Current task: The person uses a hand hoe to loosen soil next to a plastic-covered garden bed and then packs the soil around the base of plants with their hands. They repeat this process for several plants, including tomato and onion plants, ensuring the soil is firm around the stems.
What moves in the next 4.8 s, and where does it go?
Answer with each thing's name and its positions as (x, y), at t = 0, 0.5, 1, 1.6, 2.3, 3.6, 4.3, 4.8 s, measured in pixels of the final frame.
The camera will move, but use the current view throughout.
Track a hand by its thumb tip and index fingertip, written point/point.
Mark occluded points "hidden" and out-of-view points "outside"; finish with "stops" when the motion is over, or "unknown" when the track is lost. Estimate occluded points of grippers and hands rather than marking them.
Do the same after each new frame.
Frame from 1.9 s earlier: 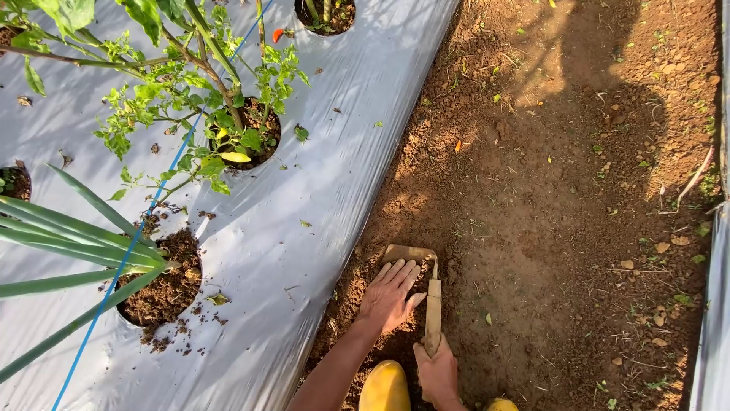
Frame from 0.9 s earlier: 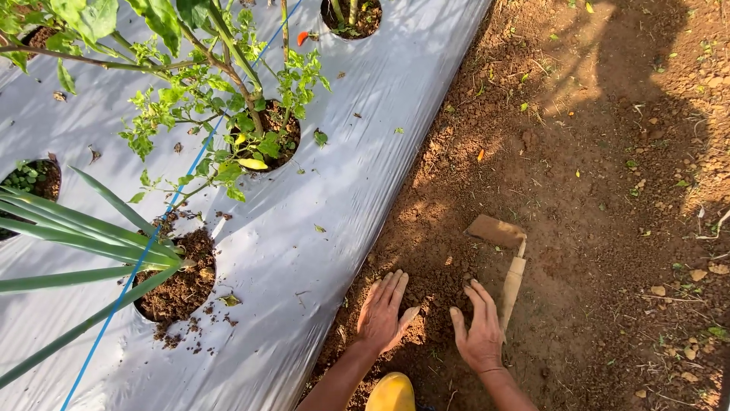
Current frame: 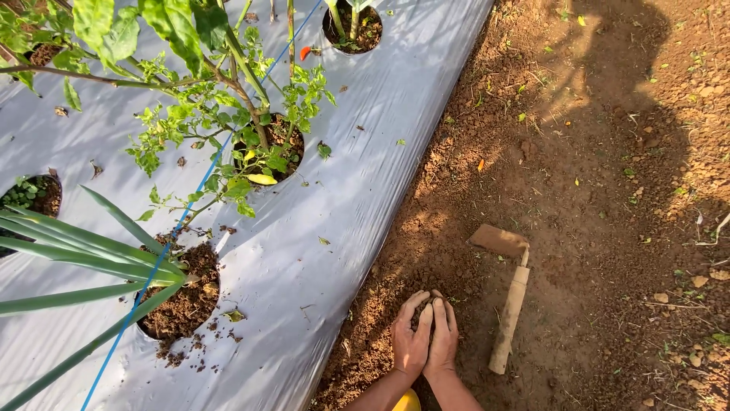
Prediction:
handful of brown soil: (423, 314) (428, 316) (424, 307) (384, 258) (314, 141) (289, 145) hidden hidden
left hand: (427, 311)/(426, 292) (433, 309)/(432, 295) (404, 305)/(405, 287) (315, 219)/(310, 205) (283, 189)/(275, 181) (275, 192)/(259, 185) (277, 189)/(271, 187) (339, 244)/(343, 225)
right hand: (438, 303)/(432, 291) (444, 305)/(442, 300) (442, 287)/(429, 282) (397, 236)/(373, 234) (319, 112)/(322, 119) (306, 148)/(297, 135) (283, 187)/(288, 175) (346, 226)/(330, 213)

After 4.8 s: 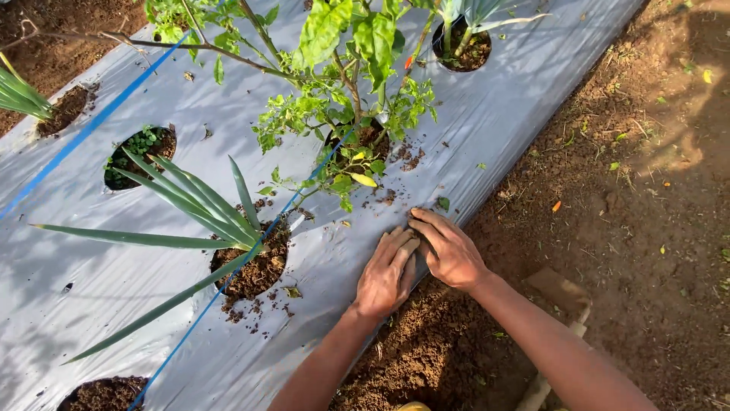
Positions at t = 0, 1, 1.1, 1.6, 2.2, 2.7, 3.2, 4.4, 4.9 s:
handful of brown soil: hidden (449, 348) (450, 346) (446, 330) (437, 303) (444, 214) (409, 114) (377, 146) hidden
left hand: (412, 257)/(420, 240) (439, 348)/(440, 318) (442, 346)/(441, 317) (447, 326)/(453, 310) (447, 301)/(443, 276) (345, 164)/(325, 138) (343, 158)/(331, 130) (343, 162)/(335, 141) (347, 161)/(337, 136)
right hand: (419, 240)/(407, 223) (469, 339)/(471, 320) (470, 336)/(469, 319) (461, 323)/(454, 311) (455, 289)/(431, 277) (469, 195)/(445, 191) (430, 70)/(411, 70) (383, 142)/(381, 141) (400, 161)/(389, 146)

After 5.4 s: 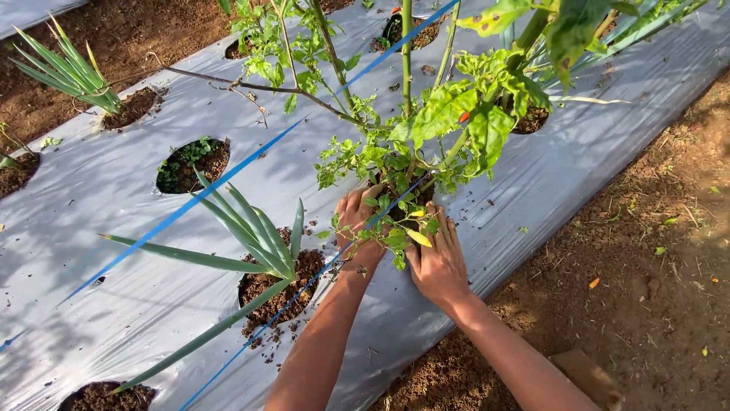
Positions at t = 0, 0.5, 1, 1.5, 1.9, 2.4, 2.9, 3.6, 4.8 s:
hand hoe with wooden handle: (595, 381) (595, 381) (595, 381) (595, 381) (595, 381) (595, 381) (595, 381) (595, 381) outside
left hand: (392, 220)/(382, 186) (388, 204)/(376, 182) (407, 231)/(391, 190) (400, 230)/(394, 202) (398, 231)/(398, 214) (401, 225)/(393, 210) (406, 225)/(401, 214) (462, 354)/(480, 349) outside/(484, 403)
right hand: (407, 245)/(416, 223) (407, 246)/(413, 228) (425, 233)/(422, 196) (421, 225)/(428, 221) (417, 225)/(418, 217) (418, 231)/(415, 228) (433, 260)/(427, 242) (573, 373)/(575, 362) outside

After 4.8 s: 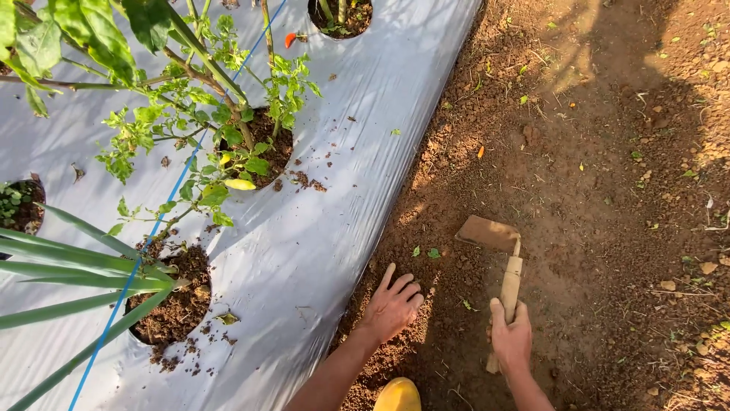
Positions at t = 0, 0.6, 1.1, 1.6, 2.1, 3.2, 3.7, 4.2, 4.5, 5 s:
hand hoe with wooden handle: (512, 276) (454, 272) (466, 248) (446, 276) (447, 317) (453, 326) (505, 266) (460, 330) (489, 271) (470, 308)
left hand: (416, 315)/(421, 300) (418, 322)/(388, 288) (416, 319)/(389, 288) (417, 318)/(390, 288) (425, 305)/(397, 276) (437, 301)/(423, 271) stops
right hand: (492, 300)/(496, 311) (440, 304)/(448, 313) (443, 277)/(451, 289) (438, 315)/(447, 319) (432, 357)/(441, 363) (428, 364)/(436, 372) (480, 304)/(483, 306) (431, 368)/(437, 370) (458, 303)/(462, 308) (446, 345)/(451, 352)

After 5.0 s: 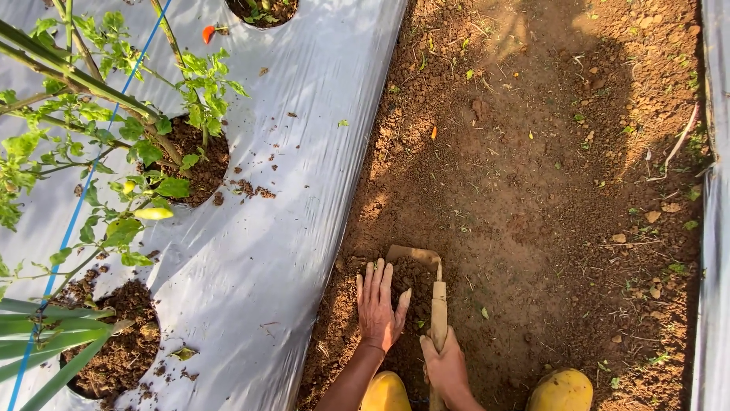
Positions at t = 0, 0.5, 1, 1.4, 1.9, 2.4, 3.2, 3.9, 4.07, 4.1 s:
hand hoe with wooden handle: (439, 300) (456, 226) (448, 280) (435, 309) (440, 255) (440, 243) (427, 278) (434, 303) (448, 269) (449, 267)
right hand: (424, 335)/(429, 340) (437, 259)/(443, 261) (433, 321)/(437, 322) (423, 346)/(431, 350) (427, 292)/(434, 295) (424, 279)/(430, 281) (420, 320)/(423, 314) (425, 339)/(432, 342) (432, 308)/(439, 311) (432, 306)/(440, 310)

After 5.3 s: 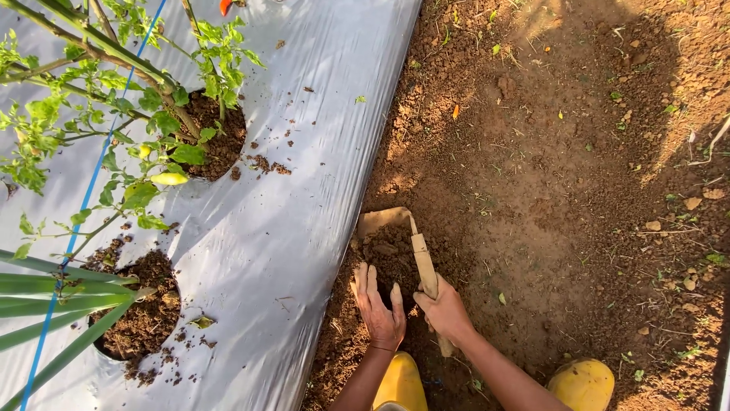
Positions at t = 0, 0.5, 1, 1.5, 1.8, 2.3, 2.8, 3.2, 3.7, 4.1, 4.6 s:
hand hoe with wooden handle: (422, 253) (420, 257) (432, 276) (459, 286) (486, 253) (507, 242) stops
handful of brown soil: hidden hidden hidden hidden (427, 259) (427, 259) (420, 262) (422, 263) (425, 270) (423, 278) (407, 289)
left hand: (393, 287)/(371, 268) (390, 286)/(366, 267) (405, 285)/(377, 261) (419, 282)/(400, 254) (418, 277)/(398, 249) (424, 265)/(401, 236) (423, 267)/(414, 242) (423, 268)/(416, 245) (426, 265)/(424, 252) (424, 268)/(426, 259) (397, 297)/(383, 271)
right hand: (416, 295)/(421, 293) (421, 301)/(424, 297) (445, 320)/(451, 294) (446, 317)/(457, 322) (461, 288)/(469, 292) (473, 254)/(483, 240) (423, 253)/(418, 241) (431, 257)/(424, 243) (441, 266)/(433, 256) (444, 270)/(433, 260) (419, 263)/(403, 257)

